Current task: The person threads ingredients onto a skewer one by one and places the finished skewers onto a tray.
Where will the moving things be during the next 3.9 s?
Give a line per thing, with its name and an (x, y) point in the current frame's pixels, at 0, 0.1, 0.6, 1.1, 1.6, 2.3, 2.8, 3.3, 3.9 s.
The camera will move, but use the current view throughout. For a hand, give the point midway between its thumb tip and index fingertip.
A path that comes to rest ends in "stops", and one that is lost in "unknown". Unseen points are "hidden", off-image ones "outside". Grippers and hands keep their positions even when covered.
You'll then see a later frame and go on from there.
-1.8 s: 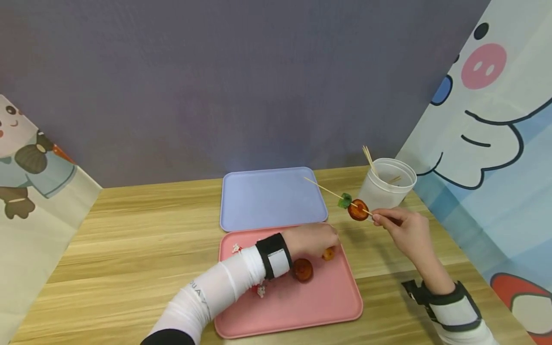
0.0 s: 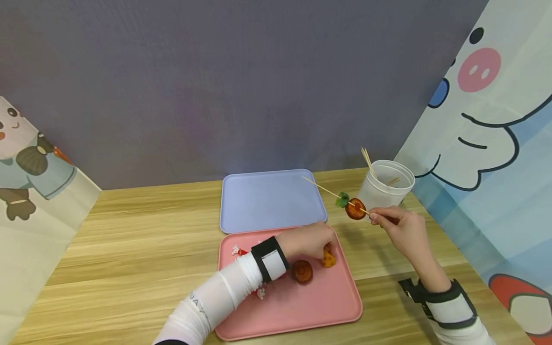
wooden skewer with mushroom and green vegetable: (342, 199) (342, 199) (339, 195) (325, 192) (311, 194) (303, 200) stops
yellow-orange spotted food piece: (329, 259) (329, 259) (324, 243) (299, 214) (270, 192) (250, 178) stops
left hand: (330, 259) (331, 259) (326, 243) (298, 216) (267, 194) (245, 184) stops
right hand: (376, 215) (376, 214) (372, 210) (358, 207) (344, 208) (336, 212) stops

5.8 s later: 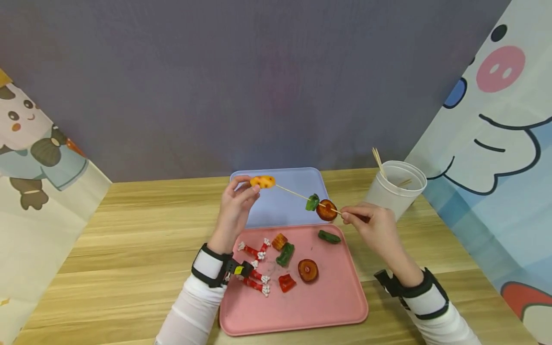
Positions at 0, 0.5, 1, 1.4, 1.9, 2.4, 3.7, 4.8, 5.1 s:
yellow-orange spotted food piece: (263, 182) (254, 178) (256, 180) (257, 181) (258, 185) (259, 185) (260, 185) (271, 191) (272, 190)
left hand: (255, 183) (249, 184) (255, 182) (257, 183) (261, 186) (262, 186) (262, 185) (273, 193) (274, 193)

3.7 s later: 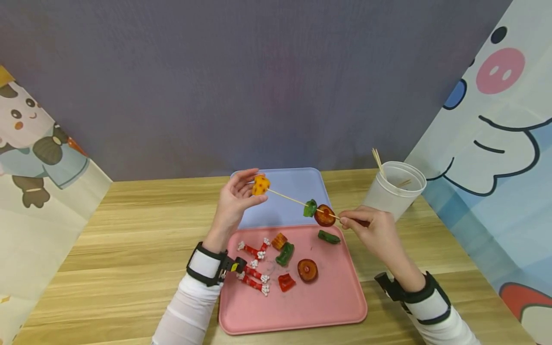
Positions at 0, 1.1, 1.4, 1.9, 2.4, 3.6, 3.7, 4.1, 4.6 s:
wooden skewer with mushroom and green vegetable: (310, 207) (306, 209) (306, 208) (303, 210) (302, 210) (332, 203) (336, 204) (350, 204) (354, 203)
yellow-orange spotted food piece: (260, 185) (272, 190) (272, 190) (284, 198) (289, 201) (323, 195) (326, 196) (342, 197) (346, 195)
left hand: (262, 185) (273, 193) (274, 193) (287, 201) (293, 203) (318, 223) (323, 225) (330, 232) (325, 239)
right hand: (346, 220) (340, 222) (339, 222) (336, 225) (336, 225) (366, 219) (369, 220) (381, 221) (386, 220)

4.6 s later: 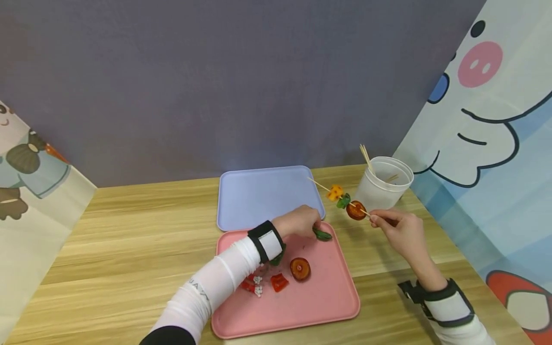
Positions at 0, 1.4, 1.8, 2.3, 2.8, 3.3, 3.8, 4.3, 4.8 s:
wooden skewer with mushroom and green vegetable: (344, 200) (323, 194) (311, 194) (306, 196) (300, 194) stops
yellow-orange spotted food piece: (336, 193) (313, 187) (301, 187) (295, 188) (288, 186) stops
green pepper piece: (322, 234) (292, 215) (278, 200) (258, 178) (247, 168) stops
left hand: (316, 237) (291, 218) (277, 204) (256, 183) (244, 174) stops
right hand: (375, 216) (354, 209) (344, 208) (338, 209) (333, 207) stops

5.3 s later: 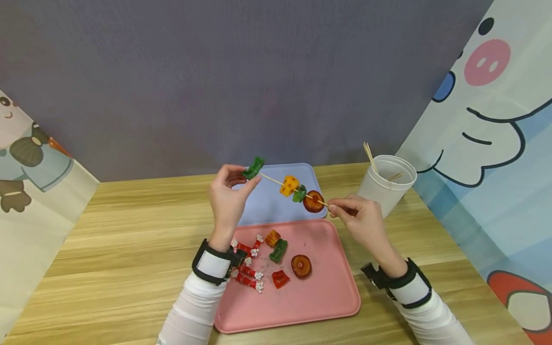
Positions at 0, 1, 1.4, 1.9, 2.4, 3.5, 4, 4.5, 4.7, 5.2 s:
wooden skewer with mushroom and green vegetable: (299, 193) (297, 194) (295, 195) (295, 197) (296, 198) (304, 182) (304, 185) (302, 189) stops
yellow-orange spotted food piece: (289, 185) (288, 186) (287, 186) (288, 187) (290, 188) (303, 173) (302, 178) (299, 183) stops
green pepper piece: (254, 169) (263, 172) (272, 176) (275, 178) (278, 179) (299, 165) (298, 171) (297, 176) stops
left hand: (253, 174) (262, 179) (272, 183) (275, 185) (278, 185) (229, 186) (208, 192) (200, 191) (201, 191) (206, 189)
right hand: (333, 207) (330, 209) (327, 211) (324, 216) (320, 220) (316, 201) (314, 201) (312, 205) (312, 205) (328, 186)

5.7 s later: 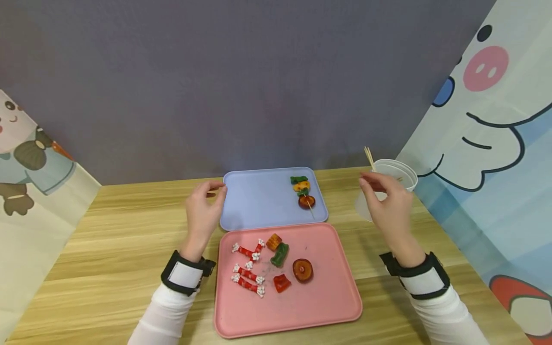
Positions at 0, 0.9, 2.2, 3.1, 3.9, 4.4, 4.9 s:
bare wooden skewer: (394, 181) (394, 180) (397, 181) (422, 187) (357, 192) (338, 198) (337, 199)
left hand: (224, 187) (250, 182) (245, 181) (253, 184) (286, 186) (308, 201) (313, 213)
right hand: (365, 177) (401, 173) (424, 169) (461, 180) (395, 178) (363, 185) (356, 188)

